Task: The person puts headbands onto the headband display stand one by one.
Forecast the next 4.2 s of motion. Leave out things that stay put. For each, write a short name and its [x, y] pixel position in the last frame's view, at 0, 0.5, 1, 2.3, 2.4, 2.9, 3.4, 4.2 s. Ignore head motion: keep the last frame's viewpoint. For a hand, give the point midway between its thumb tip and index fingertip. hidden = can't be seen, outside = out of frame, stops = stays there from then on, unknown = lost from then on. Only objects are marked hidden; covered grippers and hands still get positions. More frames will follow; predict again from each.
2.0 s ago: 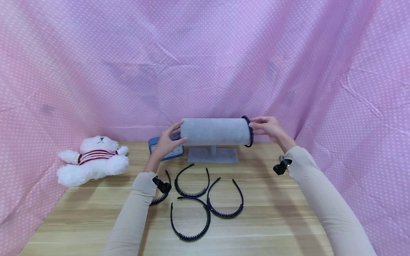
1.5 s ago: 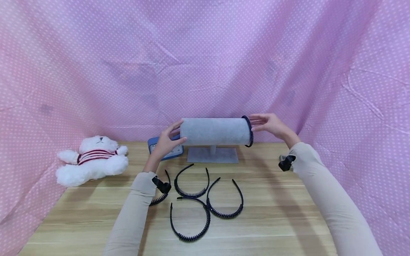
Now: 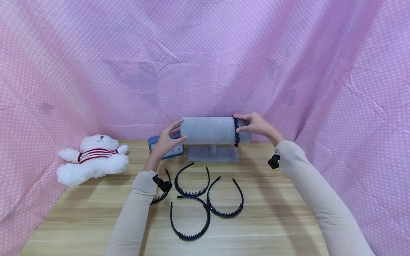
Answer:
black toothed headband: [236, 129] [230, 129] [221, 129] [199, 130] [196, 129] [192, 130] stops
right hand: [235, 123] [227, 123] [218, 122] [195, 122] [192, 122] [187, 124] [185, 124] [198, 138]

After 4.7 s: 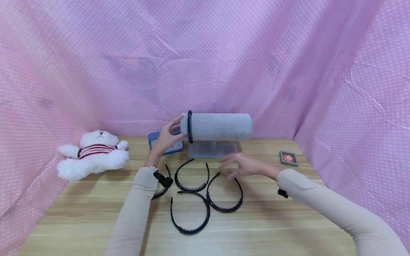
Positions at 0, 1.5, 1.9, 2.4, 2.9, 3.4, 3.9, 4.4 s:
black toothed headband: [225, 210] [234, 195] [241, 179] [253, 160] [263, 145] [265, 135] [268, 119] [259, 117]
right hand: [222, 175] [248, 194] [255, 180] [265, 162] [274, 151] [273, 143] [275, 130] [263, 124]

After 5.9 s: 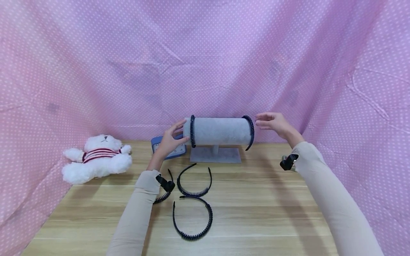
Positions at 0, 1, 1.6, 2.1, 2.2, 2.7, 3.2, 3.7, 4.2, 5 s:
black toothed headband: [252, 128] [245, 129] [236, 129] [227, 129] [224, 129] [218, 129] [211, 130] [206, 130] [203, 130] [202, 130]
right hand: [256, 120] [243, 121] [234, 122] [225, 122] [222, 123] [215, 124] [209, 126] [203, 127] [200, 128] [202, 143]

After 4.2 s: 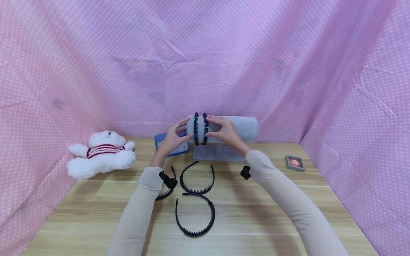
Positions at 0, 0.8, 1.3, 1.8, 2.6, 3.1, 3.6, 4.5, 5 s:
black toothed headband: [204, 231] [204, 231] [204, 231] [204, 231] [203, 230] [201, 231] [195, 225] [199, 184] [217, 157]
right hand: [204, 125] [206, 141] [207, 192] [209, 210] [209, 215] [208, 218] [204, 214] [207, 184] [226, 161]

